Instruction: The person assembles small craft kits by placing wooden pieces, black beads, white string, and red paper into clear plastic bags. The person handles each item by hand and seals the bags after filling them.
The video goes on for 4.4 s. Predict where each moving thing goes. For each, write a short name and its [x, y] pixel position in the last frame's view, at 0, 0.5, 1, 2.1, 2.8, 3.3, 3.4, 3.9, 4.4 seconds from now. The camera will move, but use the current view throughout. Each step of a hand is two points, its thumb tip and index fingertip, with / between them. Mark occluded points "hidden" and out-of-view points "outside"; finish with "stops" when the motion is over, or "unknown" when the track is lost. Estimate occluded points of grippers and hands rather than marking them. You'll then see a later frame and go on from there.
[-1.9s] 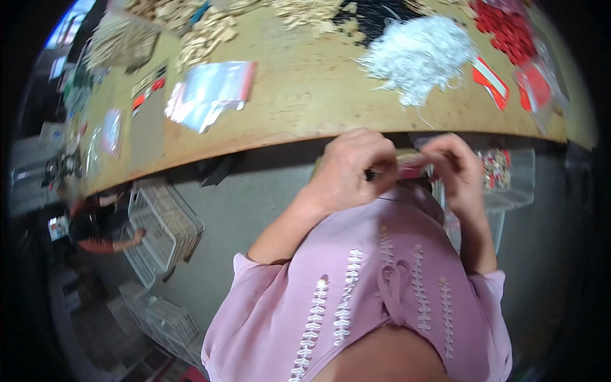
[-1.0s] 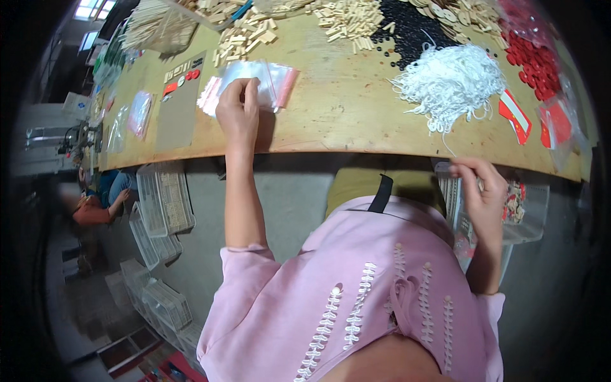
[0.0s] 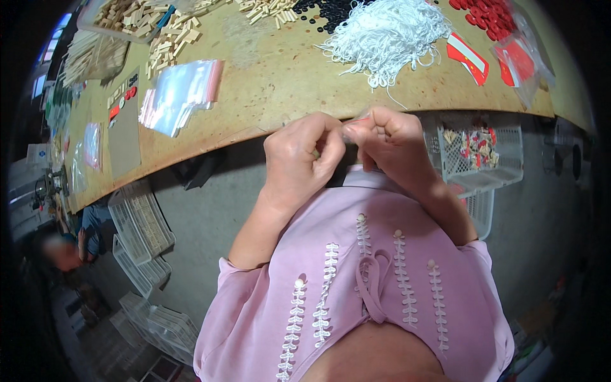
small clear zip bag: [347, 137] [343, 131] [335, 160] [315, 123] [325, 112] [325, 130] [327, 132] [337, 135] [336, 120]
few short wooden dowels: hidden hidden hidden hidden hidden hidden hidden [267, 18] [276, 35]
left hand: [334, 130]/[334, 129] [330, 152]/[325, 148] [187, 49]/[200, 28] [312, 139]/[327, 113] [267, 38]/[265, 22] [281, 28]/[268, 34] [284, 24]/[260, 32] [271, 25]/[264, 27] [286, 42]/[287, 39]
right hand: [346, 132]/[354, 144] [355, 132]/[356, 117] [361, 157]/[352, 154] [345, 132]/[325, 124] [354, 127]/[346, 120] [349, 140]/[341, 132] [350, 141]/[342, 133] [359, 144]/[355, 136] [360, 133]/[355, 124]

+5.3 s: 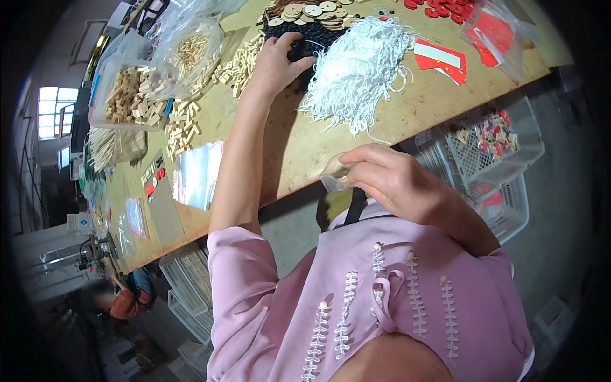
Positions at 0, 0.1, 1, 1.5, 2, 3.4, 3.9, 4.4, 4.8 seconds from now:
small clear zip bag: [336, 174] [339, 172] [344, 185] [344, 188] [342, 189] [365, 153] [408, 127] stops
handful of black beads: hidden hidden [275, 75] [287, 91] [288, 91] hidden [411, 140] stops
left hand: [312, 58]/[300, 36] [312, 62]/[304, 40] [265, 68]/[275, 54] [271, 89]/[291, 59] [275, 90]/[292, 58] [334, 74]/[351, 75] [313, 17]/[312, 10] [310, 16]/[306, 12] [309, 24]/[308, 11]
right hand: [359, 186]/[354, 178] [361, 183]/[359, 176] [366, 190]/[362, 183] [366, 189]/[362, 185] [363, 190]/[359, 188] [389, 172]/[383, 160] [427, 143]/[427, 133] [425, 140]/[425, 131] [427, 131]/[426, 124]

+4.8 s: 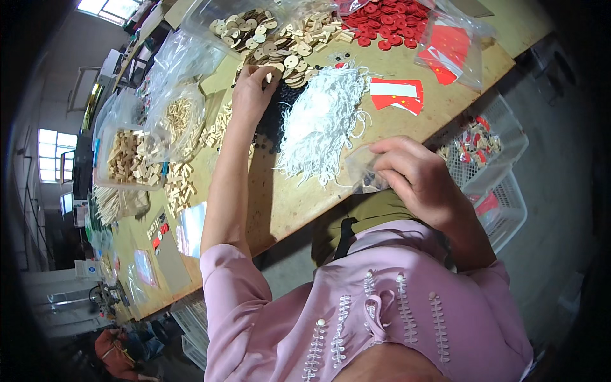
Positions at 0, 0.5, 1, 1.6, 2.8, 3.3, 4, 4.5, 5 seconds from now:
small clear zip bag: [365, 170] [363, 162] [367, 154] [376, 150] [376, 160] [380, 121] [366, 127] [371, 131] [374, 132]
handful of black beads: [368, 180] [366, 173] [371, 166] [381, 162] [381, 173] hidden hidden hidden hidden
round wooden discs: [270, 74] [293, 75] hidden hidden hidden hidden [368, 124] [373, 130] [376, 130]
left hand: [275, 81]/[273, 69] [278, 71]/[284, 71] [297, 81]/[299, 78] [300, 48]/[306, 37] [319, 58]/[316, 53] [369, 94]/[370, 90] [343, 39]/[393, 60] [320, 47]/[315, 43] [321, 55]/[311, 50]
right hand: [384, 171]/[381, 165] [383, 166]/[380, 160] [386, 159]/[385, 153] [397, 159]/[394, 149] [393, 169]/[392, 161] [399, 129]/[397, 123] [379, 135]/[377, 129] [389, 147]/[387, 140] [390, 147]/[390, 139]

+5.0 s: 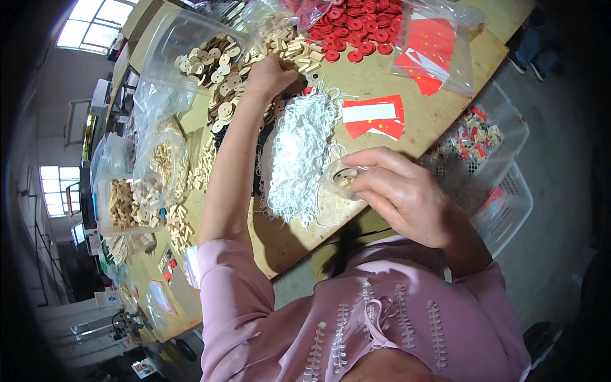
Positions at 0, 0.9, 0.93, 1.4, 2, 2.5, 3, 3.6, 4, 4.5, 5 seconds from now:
small clear zip bag: [344, 180] [349, 160] [348, 163] [345, 169] [349, 185] [349, 187] [342, 194] [307, 261] [304, 273] [312, 267] [324, 264]
round wooden discs: [346, 177] [355, 155] [354, 156] [348, 166] [355, 181] [355, 182] [345, 185] hidden hidden hidden hidden
few small wooden blocks: hidden [335, 123] [339, 134] [352, 164] [354, 185] [355, 183] hidden hidden hidden hidden hidden
red plastic wheels: hidden hidden hidden hidden [369, 53] [362, 52] [329, 157] [306, 252] [303, 271] [312, 265] [323, 263]
white-backed paper strip: [369, 113] [369, 113] [369, 113] [369, 113] [369, 113] [369, 113] [369, 113] [369, 113] [369, 113] [369, 95] [348, 161]
left hand: [292, 74]/[282, 69] [336, 131]/[335, 114] [336, 138]/[336, 121] [322, 112]/[323, 101] [356, 59]/[356, 44] [368, 63]/[369, 45] [324, 182]/[318, 135] [287, 255]/[283, 247] [294, 283]/[287, 283] [307, 275]/[301, 276] [319, 274]/[312, 274]
right hand: [363, 193]/[361, 186] [371, 170]/[366, 164] [370, 170]/[365, 164] [364, 184]/[362, 178] [368, 199]/[365, 195] [369, 201]/[367, 193] [364, 197]/[363, 194] [320, 252]/[313, 252] [371, 155]/[367, 145] [390, 98]/[393, 91] [377, 175]/[379, 153]

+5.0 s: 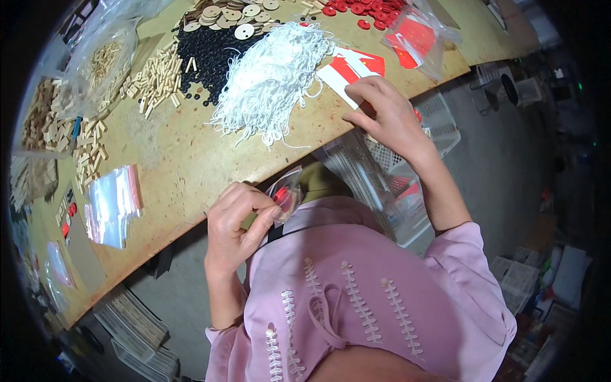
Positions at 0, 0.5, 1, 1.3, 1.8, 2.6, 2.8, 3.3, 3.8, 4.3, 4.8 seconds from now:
small clear zip bag: [285, 196] [279, 198] [279, 198] [280, 197] [268, 186] [286, 185] [281, 198] [282, 193] [295, 197] [308, 181] [294, 194]
red plastic wheels: [282, 196] [276, 198] [276, 197] [277, 196] [264, 191] hidden hidden hidden hidden hidden hidden
red paper flag with yellow stars: hidden hidden hidden hidden [368, 59] [292, 173] [291, 185] [288, 193] [295, 193] [311, 183] [296, 195]
white-backed paper strip: [337, 86] [350, 98] stops
left hand: [278, 209]/[269, 209] [273, 212]/[264, 213] [274, 209]/[266, 211] [274, 210]/[267, 210] [263, 208]/[259, 203] [269, 201]/[271, 195] [272, 199]/[274, 191] [273, 193]/[272, 188] [285, 206]/[283, 201] [272, 146]/[268, 144] [194, 201]/[192, 195]
right hand: [349, 115]/[356, 95] [364, 128]/[360, 111] [360, 121]/[365, 116] [361, 118]/[366, 113] [397, 66]/[395, 57] [307, 147]/[307, 149] [304, 167]/[302, 165] [302, 185]/[298, 182] [310, 195]/[304, 186] [329, 188]/[325, 185] [317, 198]/[313, 195]

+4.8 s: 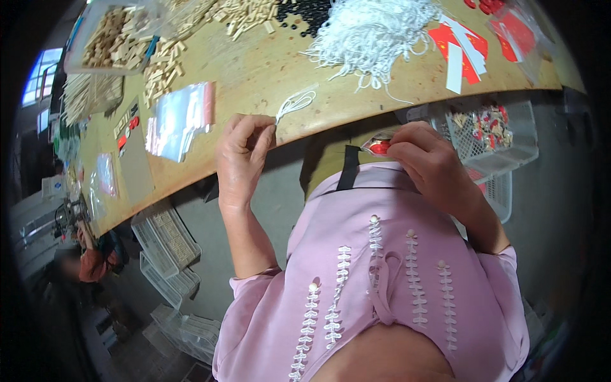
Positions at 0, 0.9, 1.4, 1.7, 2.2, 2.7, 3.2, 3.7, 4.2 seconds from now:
small clear zip bag: [378, 146] [359, 153] [350, 156] [347, 151] [345, 155] [358, 158] hidden hidden hidden
small clear zip bag: hidden hidden hidden hidden hidden hidden hidden [175, 112] [335, 147]
red paper flag with yellow stars: [380, 147] [364, 153] [354, 157] [353, 150] [347, 158] hidden hidden hidden hidden
loop of white string: [295, 103] [349, 133] [342, 143] [338, 149] [330, 159] hidden hidden hidden hidden
left hand: [271, 129]/[270, 122] [352, 156]/[351, 148] [358, 181]/[346, 155] [349, 169]/[337, 147] [320, 145]/[326, 144] [352, 148]/[352, 147] [198, 107]/[190, 112] [175, 119]/[178, 118] [317, 139]/[312, 138]
right hand: [399, 157]/[397, 152] [369, 164]/[364, 156] [367, 166]/[361, 161] [371, 155]/[365, 152] [375, 132]/[368, 123] [374, 144]/[372, 141] [528, 124]/[529, 114] [430, 116]/[424, 111] [343, 150]/[346, 159]

